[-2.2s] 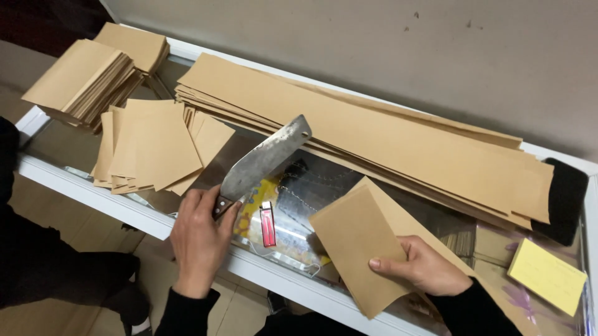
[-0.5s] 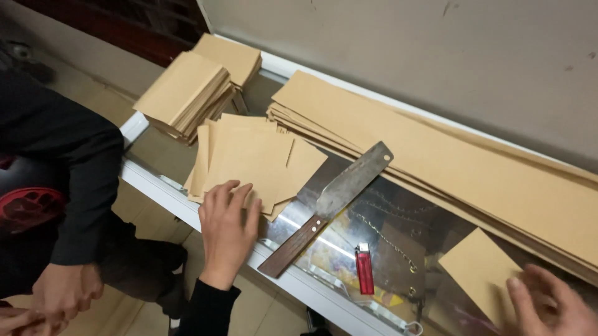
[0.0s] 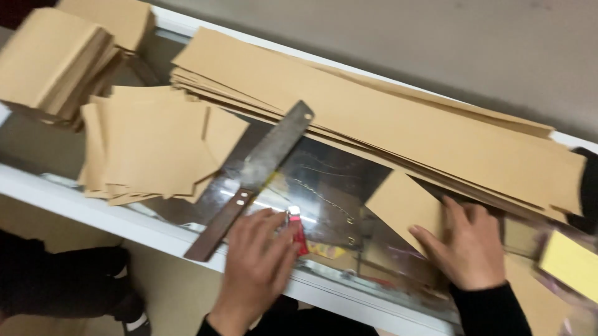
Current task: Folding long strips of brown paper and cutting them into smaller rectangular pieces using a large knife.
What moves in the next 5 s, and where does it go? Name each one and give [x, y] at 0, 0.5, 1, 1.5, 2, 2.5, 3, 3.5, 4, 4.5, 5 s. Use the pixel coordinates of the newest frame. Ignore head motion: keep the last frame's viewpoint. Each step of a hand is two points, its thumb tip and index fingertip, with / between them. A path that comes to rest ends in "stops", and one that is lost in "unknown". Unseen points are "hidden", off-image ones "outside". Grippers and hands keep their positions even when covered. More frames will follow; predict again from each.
medium-length brown paper strip: [467, 257] [429, 256] [425, 260] [381, 244] [307, 198] [350, 217] [341, 229] [346, 232] stops
left hand: [298, 245]/[297, 224] [377, 228]/[359, 196] [405, 226]/[375, 203] [392, 232]/[366, 203] [276, 188]/[266, 226] [399, 252]/[413, 213] [437, 278]/[413, 226] [367, 245]/[361, 209] [363, 244]/[358, 209] stops
right hand: [412, 231]/[445, 195] [387, 236]/[411, 207] [395, 240]/[418, 206] [407, 244]/[415, 241] [440, 260]/[435, 260] [433, 237]/[426, 245] [425, 230]/[418, 238] [423, 235]/[432, 248] stops

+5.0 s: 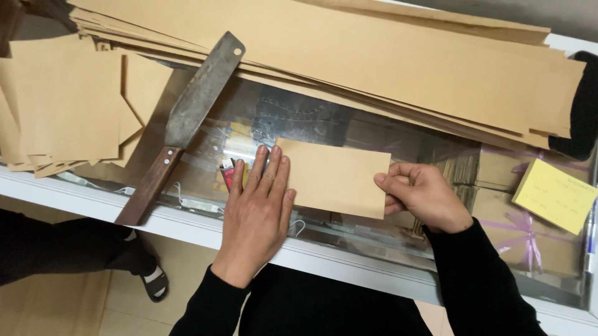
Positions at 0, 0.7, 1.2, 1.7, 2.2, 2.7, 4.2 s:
medium-length brown paper strip: [331, 178] [330, 177] [325, 176] [327, 180] [334, 175] [342, 186] [326, 173]
left hand: [294, 192]/[286, 155] [292, 194]/[285, 161] [259, 176]/[261, 146] [242, 191]/[222, 161] [297, 205]/[298, 181] [306, 170]/[282, 154] [277, 162]/[278, 174]
right hand: [377, 177]/[384, 186] [294, 182]/[292, 159] [286, 185]/[288, 168] [278, 198]/[289, 169] [313, 183]/[306, 162] [421, 169]/[421, 156] [381, 169]/[380, 177]

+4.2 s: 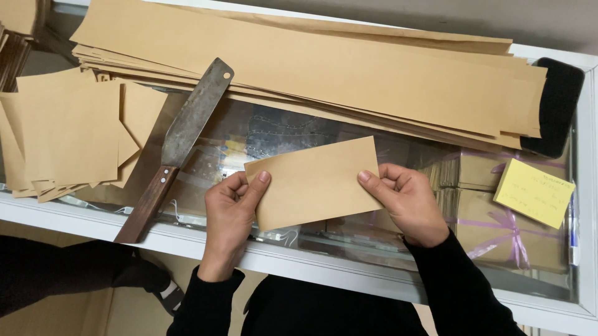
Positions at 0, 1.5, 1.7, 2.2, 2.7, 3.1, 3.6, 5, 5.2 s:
red lighter: [225, 196] [225, 196] [225, 196] [225, 196] [229, 192] [263, 192] [259, 152] [268, 212] [261, 161]
medium-length brown paper strip: [314, 183] [332, 189] stops
left hand: [267, 175]/[268, 186] [307, 208]/[302, 199] [307, 207]/[302, 199] [301, 210]/[302, 193] [234, 198]/[229, 180] [272, 198]/[272, 186] [264, 161]/[262, 150] [276, 221]/[273, 203] [270, 173]/[267, 158]
right hand: [366, 176]/[367, 184] [377, 181]/[388, 193] [373, 173]/[379, 169] [305, 207]/[298, 189] [289, 216]/[284, 190] [284, 221]/[284, 193] [284, 221]/[285, 197] [298, 220]/[287, 196] [297, 220]/[287, 196]

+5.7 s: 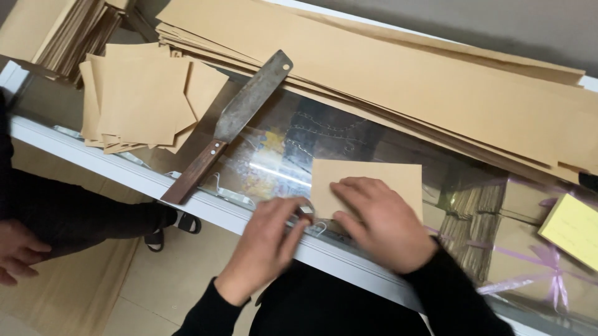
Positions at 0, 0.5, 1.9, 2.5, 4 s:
large knife with wooden handle: [228, 127] [228, 127] [228, 127] [226, 130] [291, 174]
red lighter: [303, 212] [260, 169] stops
medium-length brown paper strip: [367, 192] [362, 201] [356, 208] [399, 190] [407, 179]
left hand: [310, 226]/[313, 206] [281, 189]/[267, 170] [302, 180]/[306, 190] [225, 152]/[204, 124] [292, 192]/[278, 171]
right hand: [334, 214]/[332, 184] [368, 208]/[388, 160] [362, 213]/[357, 217] [403, 192]/[393, 197] [413, 182]/[404, 185]

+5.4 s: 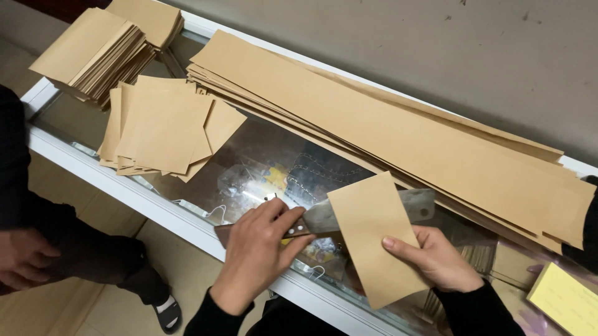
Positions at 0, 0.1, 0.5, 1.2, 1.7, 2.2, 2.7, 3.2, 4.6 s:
large knife with wooden handle: [323, 218] [325, 217] [309, 217] [332, 220] [293, 216] [329, 226] [305, 219] [241, 188] [232, 193]
medium-length brown paper strip: [378, 239] [375, 241] [384, 241] [374, 246] [396, 247] [376, 255] [378, 259] [385, 260] [170, 126]
left hand: [316, 238]/[302, 215] [317, 235]/[304, 211] [300, 237]/[290, 209] [321, 238]/[311, 212] [285, 238]/[277, 206] [318, 245]/[308, 218] [296, 239]/[287, 207] [240, 212]/[220, 186] [132, 144]/[78, 111]
right hand: [385, 243]/[375, 244] [382, 244]/[372, 246] [392, 244]/[382, 246] [382, 250]/[372, 253] [404, 252]/[395, 256] [384, 260]/[375, 263] [388, 262]/[380, 266] [392, 265]/[384, 266] [332, 216]/[316, 210]

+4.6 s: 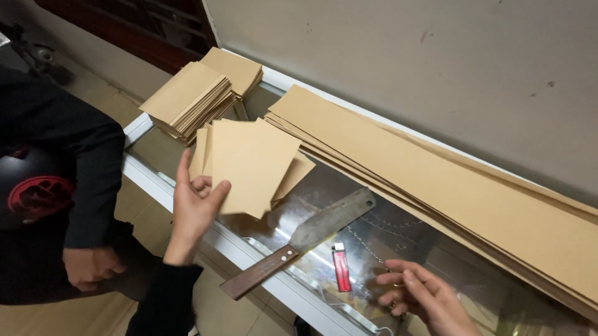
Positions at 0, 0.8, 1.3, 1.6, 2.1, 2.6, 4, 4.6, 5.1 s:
medium-length brown paper strip: [252, 168] [237, 169] stops
long brown paper strip: [444, 187] [444, 187] [454, 187] [456, 187] [421, 224] [358, 236] [325, 226] [406, 288] [410, 288]
left hand: [226, 184]/[184, 151] [267, 244]/[263, 221] [286, 257]/[286, 232] [310, 272]/[314, 248] [399, 280]/[377, 239] [357, 238]/[359, 259] [297, 213]/[287, 190] outside/[458, 299] outside/[459, 298]
right hand: [405, 275]/[385, 266] [431, 220]/[443, 200] [449, 220]/[457, 219] [444, 217]/[464, 227] [450, 260]/[449, 255] [468, 310]/[492, 266] outside outside outside

